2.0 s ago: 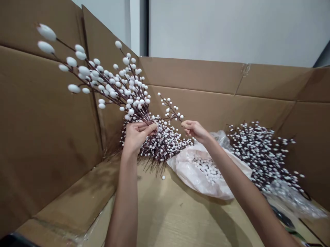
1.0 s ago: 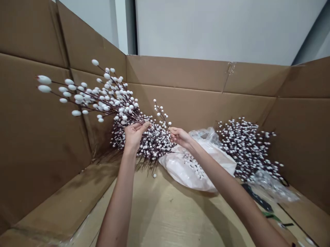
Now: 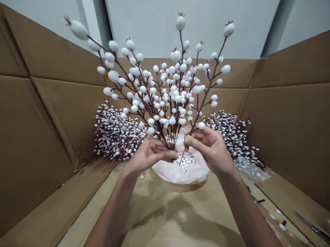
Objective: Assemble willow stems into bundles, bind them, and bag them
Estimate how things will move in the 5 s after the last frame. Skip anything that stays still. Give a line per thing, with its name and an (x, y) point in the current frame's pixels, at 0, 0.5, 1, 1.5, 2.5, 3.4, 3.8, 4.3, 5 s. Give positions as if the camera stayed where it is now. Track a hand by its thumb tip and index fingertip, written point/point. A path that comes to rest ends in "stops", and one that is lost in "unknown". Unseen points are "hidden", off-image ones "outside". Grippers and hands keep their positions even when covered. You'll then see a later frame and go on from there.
bundle of white-budded willow stems: (162, 96) (169, 96) (166, 97) (164, 99) (167, 100) (166, 101) (162, 99) (177, 112) (168, 110)
white-budded willow stem: (205, 96) (214, 105) (210, 105) (204, 106) (203, 107) (202, 110) (216, 108) (215, 110) (187, 104)
left hand: (181, 156)/(179, 157) (190, 156)/(182, 166) (189, 155)/(173, 168) (188, 157)/(182, 167) (187, 167)/(184, 169) (185, 168)/(187, 169) (186, 159)/(185, 162) (197, 162)/(194, 164) (195, 156)/(188, 157)
right hand: (185, 139)/(186, 135) (200, 139)/(200, 135) (200, 139)/(199, 135) (196, 139)/(196, 136) (195, 144)/(198, 142) (194, 148)/(197, 142) (206, 138)/(209, 137) (194, 145)/(197, 144) (181, 137)/(192, 129)

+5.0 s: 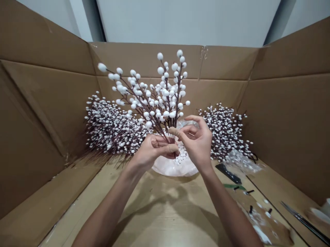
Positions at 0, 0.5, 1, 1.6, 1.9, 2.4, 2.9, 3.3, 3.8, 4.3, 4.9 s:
bundle of white-budded willow stems: (157, 99) (49, 79) (8, 77) (54, 76) (99, 81) (111, 79) (110, 84) (129, 83) (132, 82) (138, 84) (146, 84)
white-budded willow stem: (178, 93) hidden hidden (157, 96) (81, 26) (104, 34) (85, 77) hidden hidden hidden hidden
left hand: (185, 149)/(179, 150) (114, 119)/(111, 121) (99, 119)/(99, 120) (112, 122)/(114, 123) (139, 135)/(140, 136) (148, 138)/(147, 141) (147, 133)/(145, 136) (159, 141)/(158, 141) (160, 147)/(155, 150) (162, 147)/(159, 146) (163, 146)/(157, 148)
right hand: (172, 129)/(184, 121) (140, 135)/(144, 139) (142, 149)/(144, 146) (152, 112)/(154, 112) (88, 84)/(106, 80) (94, 88)/(118, 83) (124, 101)/(127, 98) (138, 133)/(158, 127) (134, 136)/(153, 138) (141, 140)/(153, 142) (143, 141)/(155, 146)

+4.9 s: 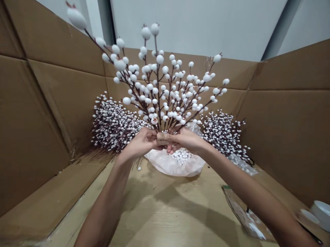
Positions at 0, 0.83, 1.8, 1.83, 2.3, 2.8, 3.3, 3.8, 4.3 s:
bundle of white-budded willow stems: (162, 91) (145, 93) (125, 79) (125, 79) (104, 81) (92, 73) (112, 77) (135, 79) (135, 79)
white-budded willow stem: hidden hidden hidden hidden hidden hidden (170, 112) (156, 57) (137, 60)
left hand: (174, 145)/(168, 146) (171, 132)/(169, 133) (159, 121)/(156, 122) (159, 120)/(155, 122) (140, 115)/(139, 120) (135, 117)/(135, 121) (141, 121)/(142, 124) (161, 129)/(160, 132) (161, 129)/(159, 132)
right hand: (157, 140)/(166, 145) (165, 130)/(169, 134) (151, 136)/(153, 132) (150, 135)/(152, 132) (157, 122)/(156, 123) (131, 139)/(131, 137) (157, 121)/(156, 123) (158, 118)/(157, 116) (157, 114)/(153, 112)

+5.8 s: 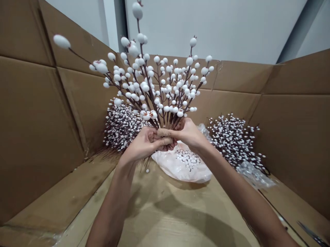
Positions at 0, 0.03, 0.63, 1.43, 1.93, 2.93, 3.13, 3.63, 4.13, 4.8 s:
bundle of white-budded willow stems: (157, 88) (158, 88) (119, 81) (106, 80) (135, 86) (154, 88) (151, 89) (153, 87) (157, 91) (141, 92)
white-budded willow stem: hidden hidden hidden (160, 119) (191, 86) (155, 77) (154, 81) hidden hidden hidden
left hand: (176, 141)/(175, 142) (176, 141)/(175, 142) (152, 125)/(150, 128) (145, 122)/(144, 125) (159, 128)/(157, 132) (180, 138)/(174, 138) (178, 137)/(172, 137) (176, 136)/(172, 138) (177, 143)/(173, 140) (168, 130)/(164, 133)
right hand: (157, 134)/(163, 130) (156, 135)/(163, 130) (158, 127)/(162, 131) (163, 131)/(163, 133) (177, 112)/(182, 113) (165, 124)/(169, 127) (163, 124)/(164, 126) (166, 126)/(174, 121) (160, 133)/(163, 132) (165, 134)/(165, 137)

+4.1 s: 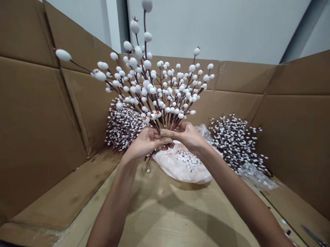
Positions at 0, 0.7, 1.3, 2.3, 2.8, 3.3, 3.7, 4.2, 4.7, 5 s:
bundle of white-budded willow stems: (157, 92) (142, 92) (108, 83) (68, 72) (77, 76) (128, 86) (152, 88) (156, 89) (157, 90) (153, 90)
white-budded willow stem: hidden hidden hidden hidden (160, 99) (175, 84) (195, 81) (189, 81) (188, 83) (181, 83)
left hand: (177, 143)/(173, 140) (168, 130)/(164, 133) (146, 118)/(145, 125) (121, 117)/(122, 123) (126, 118)/(126, 122) (150, 126)/(149, 131) (167, 133)/(166, 139) (173, 133)/(171, 140) (176, 137)/(175, 140) (175, 137)/(172, 138)
right hand: (160, 133)/(163, 132) (166, 134)/(165, 137) (163, 130)/(162, 131) (142, 121)/(143, 122) (151, 106)/(156, 107) (165, 100)/(171, 99) (179, 97)/(186, 94) (190, 95)/(193, 88) (167, 127)/(173, 129) (162, 126)/(170, 128)

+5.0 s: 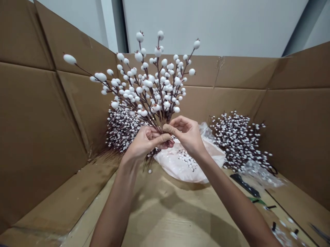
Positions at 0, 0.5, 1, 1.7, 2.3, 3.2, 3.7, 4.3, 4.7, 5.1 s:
bundle of white-budded willow stems: (151, 89) (119, 91) (110, 88) (136, 89) (150, 88) (160, 88) (159, 87) (152, 87) (132, 89) (101, 87)
white-budded willow stem: hidden hidden (162, 132) (169, 60) (152, 61) hidden hidden hidden hidden hidden
left hand: (175, 138)/(173, 138) (150, 122)/(148, 127) (145, 122)/(144, 125) (163, 131)/(160, 136) (178, 142)/(176, 148) (182, 140)/(179, 144) (184, 142)/(179, 142) (179, 141)/(173, 140) (161, 126)/(159, 129) (144, 121)/(141, 125)
right hand: (162, 127)/(170, 128) (162, 138)/(162, 141) (158, 135)/(159, 135) (163, 91)/(174, 79) (156, 90)/(157, 75) (172, 129)/(194, 116) (164, 133)/(171, 126) (158, 133)/(162, 128) (159, 126)/(161, 122) (149, 140)/(149, 142)

